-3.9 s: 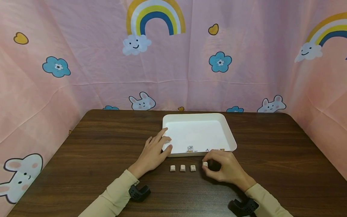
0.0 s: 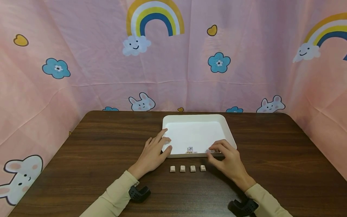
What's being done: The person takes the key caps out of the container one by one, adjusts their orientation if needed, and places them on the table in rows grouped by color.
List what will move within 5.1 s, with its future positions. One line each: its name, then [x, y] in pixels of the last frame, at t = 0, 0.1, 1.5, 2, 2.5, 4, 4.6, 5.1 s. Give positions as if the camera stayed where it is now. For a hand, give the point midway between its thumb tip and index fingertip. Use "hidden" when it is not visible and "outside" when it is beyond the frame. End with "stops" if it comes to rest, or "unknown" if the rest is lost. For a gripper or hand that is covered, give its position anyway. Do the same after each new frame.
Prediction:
beige key cap: hidden hidden [214, 146] [212, 149] [212, 151] [211, 158] [211, 166] [211, 167]
right hand: [203, 151] [204, 151] [207, 146] [204, 149] [204, 151] [205, 157] [204, 165] [203, 166]

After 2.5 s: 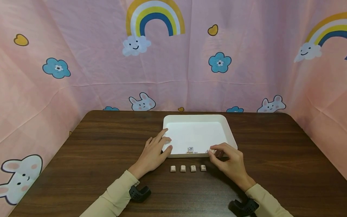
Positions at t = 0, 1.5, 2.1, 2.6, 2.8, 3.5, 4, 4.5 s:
beige key cap: [213, 151] [212, 158] [211, 166] [211, 167] [212, 167] [212, 167] [212, 167] hidden
right hand: [204, 151] [205, 158] [205, 165] [204, 166] [204, 166] [206, 159] [196, 157] [184, 155]

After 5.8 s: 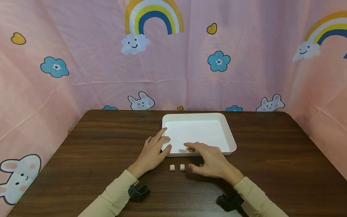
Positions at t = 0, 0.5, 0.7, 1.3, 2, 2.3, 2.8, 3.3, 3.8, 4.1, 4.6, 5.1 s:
wider beige key cap: [190, 150] [191, 150] [191, 150] [191, 150] [192, 151] [193, 151] [195, 150] [198, 149] [198, 147] stops
right hand: [180, 155] [182, 155] [182, 155] [183, 153] [185, 150] [184, 151] [186, 151] [189, 151] [190, 149] stops

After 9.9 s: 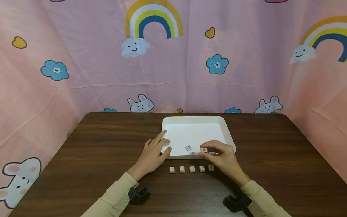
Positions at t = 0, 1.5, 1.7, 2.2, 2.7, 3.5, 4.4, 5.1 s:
wider beige key cap: [204, 150] [219, 166] stops
right hand: [195, 152] [212, 166] [211, 167] [213, 168] [213, 168] [213, 166] [216, 158] [197, 148]

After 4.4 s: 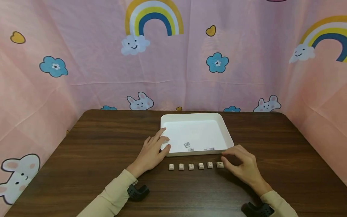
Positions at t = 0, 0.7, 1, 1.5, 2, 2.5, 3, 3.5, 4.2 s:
pale lavender key cap: [205, 149] hidden hidden hidden [206, 151] [207, 150] [201, 156] [191, 165] [180, 182]
right hand: [215, 156] [196, 146] [196, 152] [198, 153] [201, 151] [199, 151] [192, 158] [184, 167] [172, 183]

